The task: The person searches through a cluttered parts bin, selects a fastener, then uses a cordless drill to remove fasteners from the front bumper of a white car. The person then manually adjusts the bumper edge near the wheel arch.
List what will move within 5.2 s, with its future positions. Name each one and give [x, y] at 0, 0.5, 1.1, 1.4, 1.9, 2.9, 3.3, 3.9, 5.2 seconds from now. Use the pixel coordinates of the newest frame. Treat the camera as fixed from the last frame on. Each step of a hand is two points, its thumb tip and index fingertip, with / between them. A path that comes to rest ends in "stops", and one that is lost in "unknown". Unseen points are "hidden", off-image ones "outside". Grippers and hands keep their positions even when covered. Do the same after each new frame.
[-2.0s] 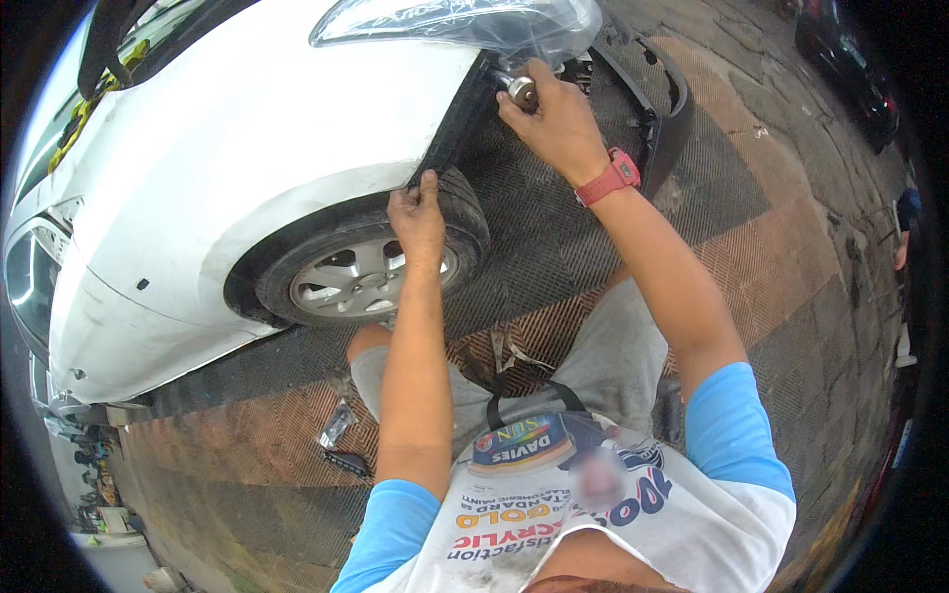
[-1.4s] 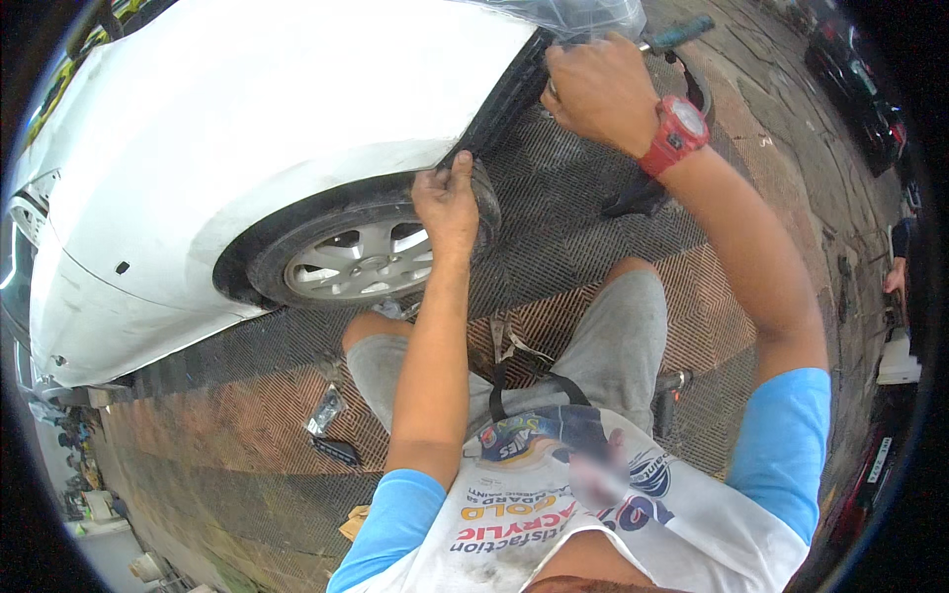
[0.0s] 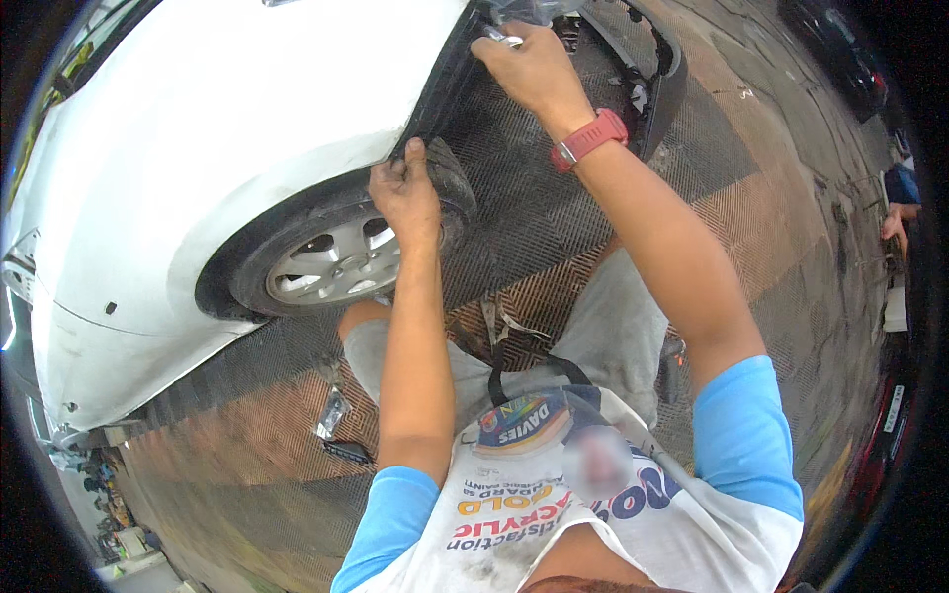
ratchet wrench with teal handle: [512, 39] [520, 45] [520, 42] [592, 102] [573, 251] [567, 264] stops
left hand: [418, 136]/[402, 134] [413, 137]/[406, 137] [406, 139]/[400, 145] [403, 141]/[398, 151] [394, 148]/[378, 138] [341, 167]/[315, 162] [344, 149]/[342, 150] [351, 149]/[349, 143] [355, 200]/[357, 179]
right hand: [480, 44]/[492, 38] [487, 49]/[502, 32] [477, 46]/[491, 39] [520, 103]/[535, 92] [528, 245]/[557, 236] [390, 145]/[411, 117] [424, 132]/[437, 111] [399, 132]/[427, 109] [403, 135]/[436, 109]

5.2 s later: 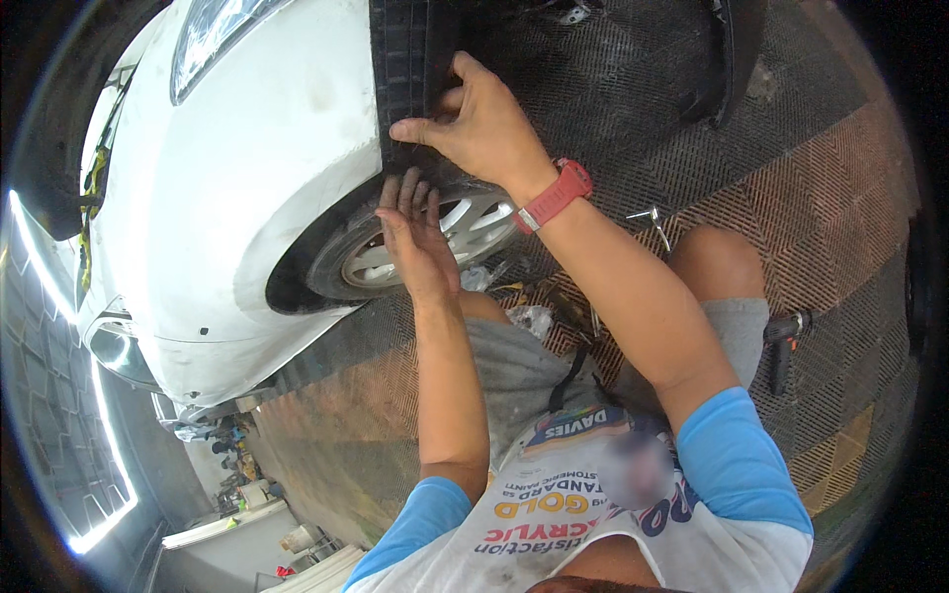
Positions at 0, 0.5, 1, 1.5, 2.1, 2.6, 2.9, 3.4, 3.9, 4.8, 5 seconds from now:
left hand: [375, 215]/[392, 178] [403, 163]/[403, 148] [402, 147]/[403, 138] [406, 148]/[404, 140] [402, 144]/[406, 134] [382, 176]/[400, 133] [401, 160]/[404, 140] [393, 142]/[399, 135] [390, 141]/[401, 137] [357, 161]/[368, 153] [358, 167]/[362, 146]
right hand: [399, 138]/[442, 88] [401, 135]/[450, 77] [400, 140]/[442, 88] [430, 135]/[457, 62] [419, 125]/[454, 67] [416, 97]/[459, 51] [436, 89]/[441, 79] [422, 100]/[445, 94] [432, 82]/[445, 75] [601, 210]/[600, 189] [597, 190]/[593, 175]

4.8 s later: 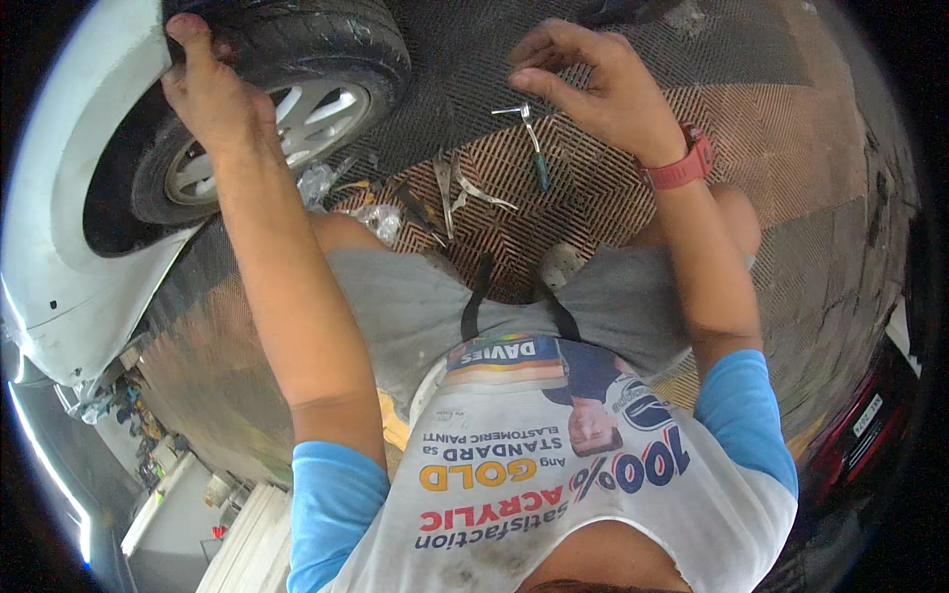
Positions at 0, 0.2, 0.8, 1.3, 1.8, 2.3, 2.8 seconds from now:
left hand: [180, 20]/[204, 16] [178, 25]/[196, 6] [178, 8]/outside [174, 44]/[182, 30] [206, 270]/[189, 257] [415, 239]/[372, 206] [370, 357]/[349, 314]
right hand: [521, 80]/[520, 56] [522, 53]/[517, 35] [410, 130]/[404, 107] [418, 147]/[421, 122] [512, 102]/[505, 27] [656, 252]/[666, 247] [687, 258]/[698, 236]

